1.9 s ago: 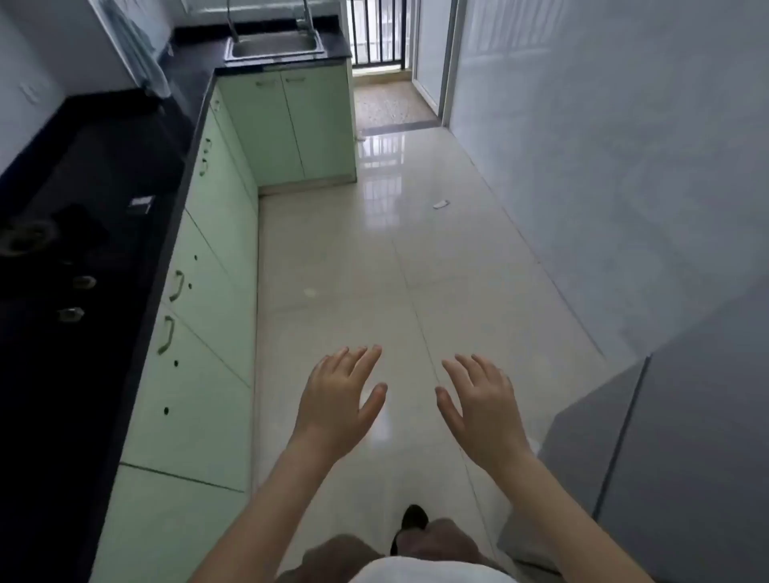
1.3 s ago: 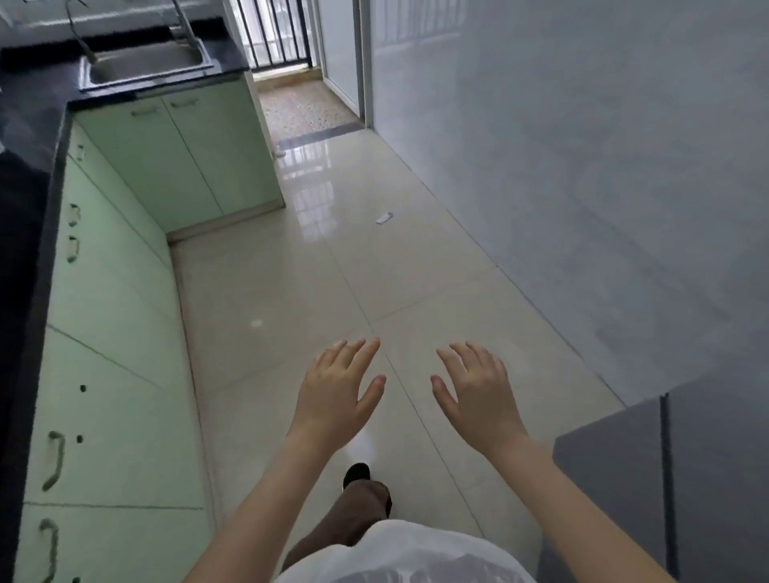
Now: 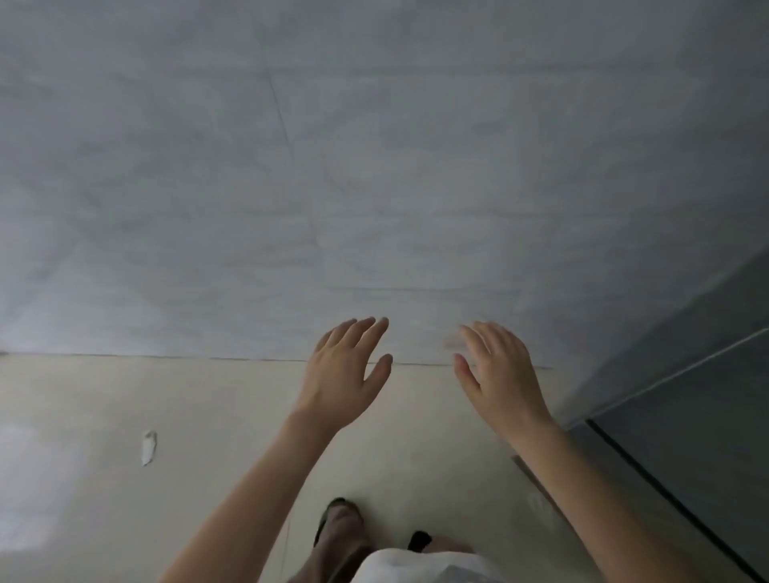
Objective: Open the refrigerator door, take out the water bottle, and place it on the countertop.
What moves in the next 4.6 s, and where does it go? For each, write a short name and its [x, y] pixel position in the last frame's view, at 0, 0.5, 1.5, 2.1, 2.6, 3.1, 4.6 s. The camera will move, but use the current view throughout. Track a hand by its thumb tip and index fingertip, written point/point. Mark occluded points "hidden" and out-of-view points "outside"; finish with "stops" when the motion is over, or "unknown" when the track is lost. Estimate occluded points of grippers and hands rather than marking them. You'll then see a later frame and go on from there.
left hand: [387, 354]/[382, 321] [414, 274]/[432, 261] [608, 269]/[634, 274] outside outside outside outside
right hand: [459, 353]/[465, 338] [463, 297]/[484, 289] [645, 314]/[676, 306] outside outside outside outside

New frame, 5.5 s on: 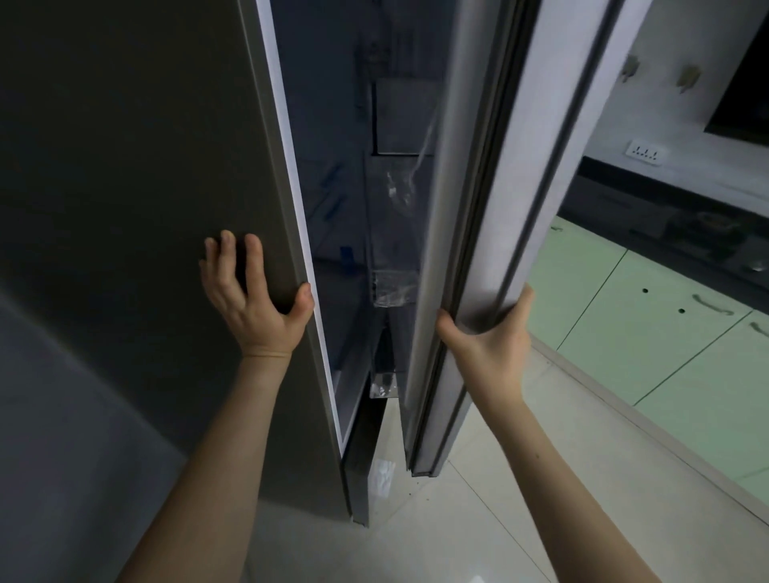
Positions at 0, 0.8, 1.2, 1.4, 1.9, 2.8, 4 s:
gray upper refrigerator door: [487, 216] [500, 217] [510, 213] [519, 202] [571, 188] [564, 127] [510, 118]
left hand: [302, 273]/[250, 230] [421, 279]/[406, 243] [449, 276]/[423, 280] [478, 275]/[449, 280] [563, 259]/[530, 267] [651, 194]/[621, 209] [608, 140]/[588, 157]
right hand: [438, 311]/[495, 279] [485, 311]/[537, 275] [506, 311]/[555, 271] [533, 305]/[583, 272] [615, 279]/[642, 270] [645, 199]/[649, 179] [584, 142]/[577, 130]

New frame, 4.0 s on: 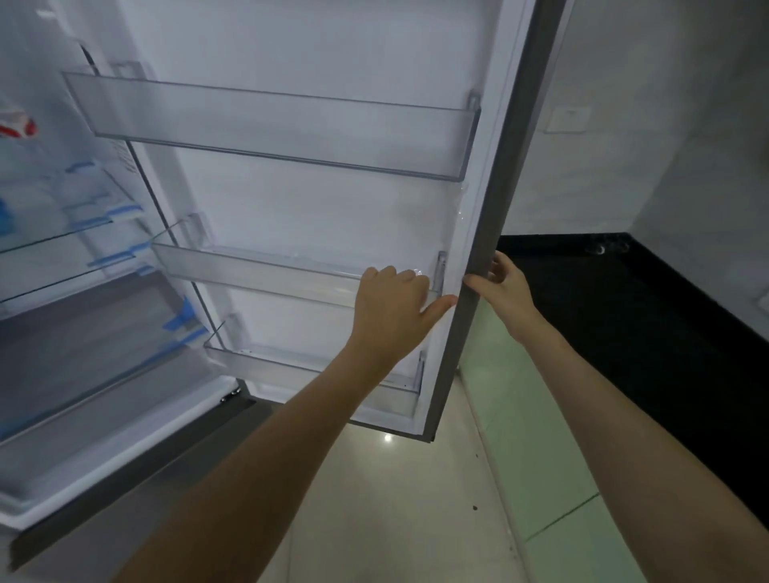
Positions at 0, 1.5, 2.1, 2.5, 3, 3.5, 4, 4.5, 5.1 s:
gray upper refrigerator door: [312, 204] [219, 244] stops
large blue-label water bottle: [4, 216] [4, 216] [4, 216] [4, 216] [4, 216] [4, 216] outside outside outside
left hand: [453, 290]/[417, 306] outside outside outside outside outside outside outside outside
right hand: [461, 274]/[476, 249] [82, 492]/[116, 439] [6, 443]/[44, 408] [12, 341]/[29, 321] outside outside outside outside outside

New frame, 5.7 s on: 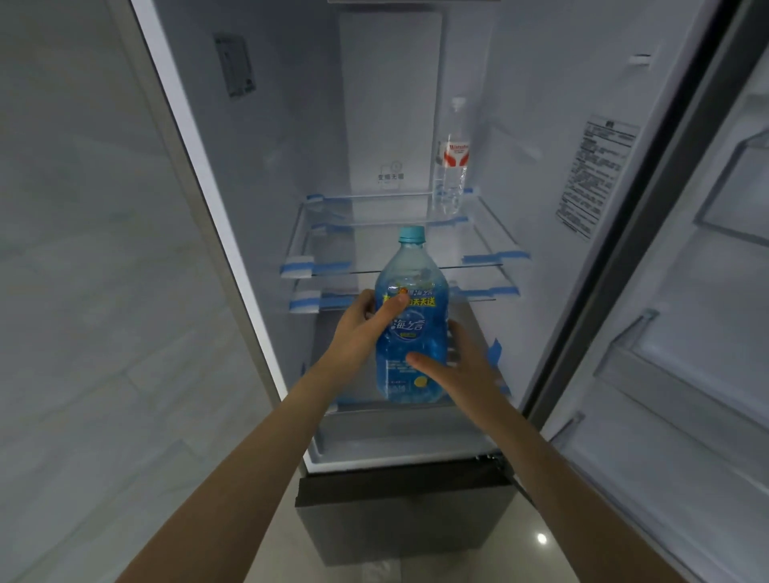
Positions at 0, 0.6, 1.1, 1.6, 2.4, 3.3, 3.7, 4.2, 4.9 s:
large blue-label water bottle: [411, 322] [459, 458] outside hidden hidden hidden hidden outside outside
left hand: [408, 300]/[401, 297] [467, 441]/[466, 421] outside unknown
right hand: [408, 355]/[424, 322] [433, 501]/[477, 472] outside unknown

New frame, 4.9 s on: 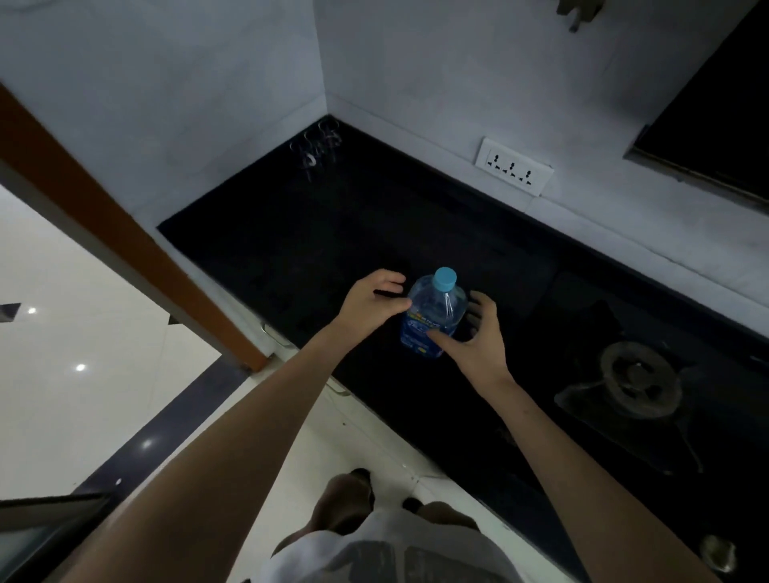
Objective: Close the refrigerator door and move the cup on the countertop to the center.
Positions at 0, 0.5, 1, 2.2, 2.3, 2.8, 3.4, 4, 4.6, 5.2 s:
gray upper refrigerator door: [42, 531] [42, 531] [42, 531] [42, 531] [42, 531] outside outside hidden hidden hidden
left hand: [411, 303]/[406, 281] [379, 340]/[362, 294] [333, 533]/[298, 485] outside outside outside unknown
right hand: [428, 333]/[467, 293] [426, 331]/[432, 284] [353, 474]/[337, 429] outside outside outside outside unknown

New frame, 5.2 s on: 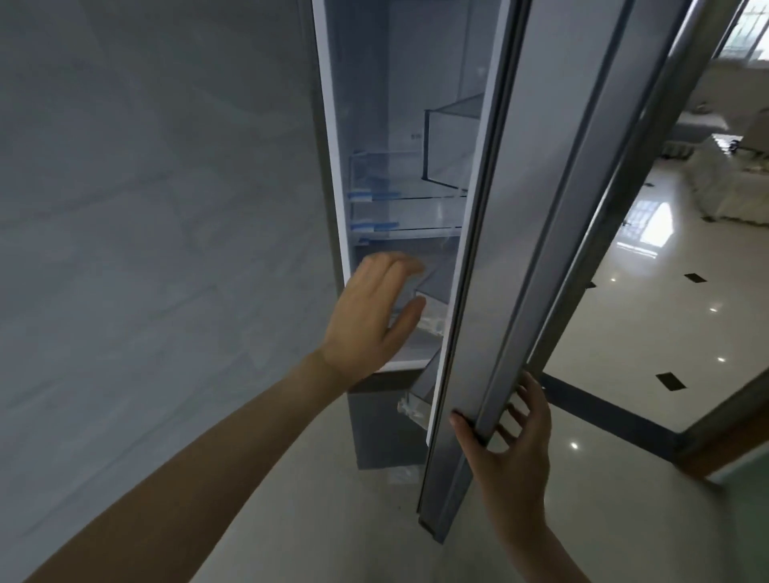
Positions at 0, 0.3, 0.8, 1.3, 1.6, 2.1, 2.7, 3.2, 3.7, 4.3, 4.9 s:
gray upper refrigerator door: [529, 228] [445, 214] [394, 176] [402, 161] [400, 166] [399, 163] [397, 181] [413, 171] stops
left hand: [418, 293]/[420, 272] [380, 272]/[387, 263] [353, 239]/[358, 224] [317, 182]/[313, 154] [315, 165]/[317, 145] [316, 168]/[319, 147] [316, 188]/[318, 163] [308, 199]/[314, 191] [349, 326]/[387, 310] [390, 498]/[440, 506] [635, 421]/[667, 424]
right hand: [450, 425]/[511, 375] [385, 372]/[450, 340] [327, 298]/[384, 284] [330, 295]/[356, 268] [325, 275]/[360, 257] [316, 236]/[354, 233] [314, 239]/[353, 231] [340, 263]/[361, 266] [383, 450]/[415, 456] outside [680, 520]/[706, 536]

